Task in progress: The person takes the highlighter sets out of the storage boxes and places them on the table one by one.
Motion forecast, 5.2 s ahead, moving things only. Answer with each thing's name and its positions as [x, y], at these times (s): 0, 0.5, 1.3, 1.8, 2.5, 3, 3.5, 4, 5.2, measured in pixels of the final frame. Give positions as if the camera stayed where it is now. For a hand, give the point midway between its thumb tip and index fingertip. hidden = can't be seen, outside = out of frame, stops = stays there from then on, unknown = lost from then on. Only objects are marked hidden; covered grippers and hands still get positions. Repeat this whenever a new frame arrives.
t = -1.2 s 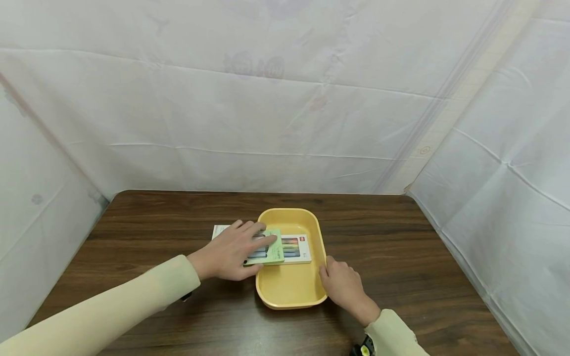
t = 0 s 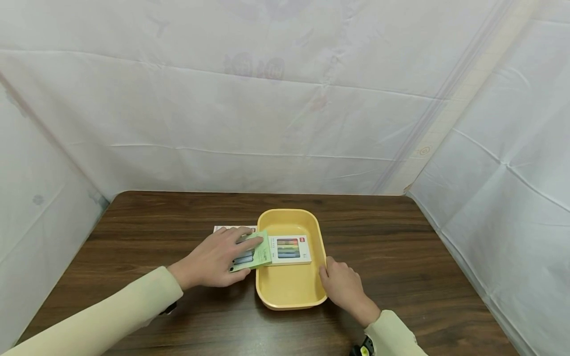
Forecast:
green highlighter box: [248, 252] [243, 255] [235, 258] [232, 262] [233, 270] stops
left hand: [249, 255] [243, 258] [236, 261] [232, 266] [236, 274] [237, 275] [238, 273] [238, 272] [255, 255]

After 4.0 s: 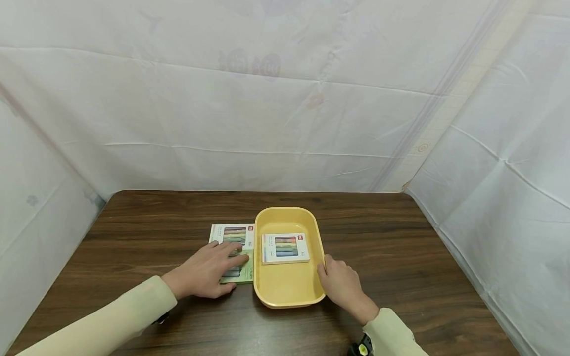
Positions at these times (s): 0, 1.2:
left hand: [236, 271] [252, 253]

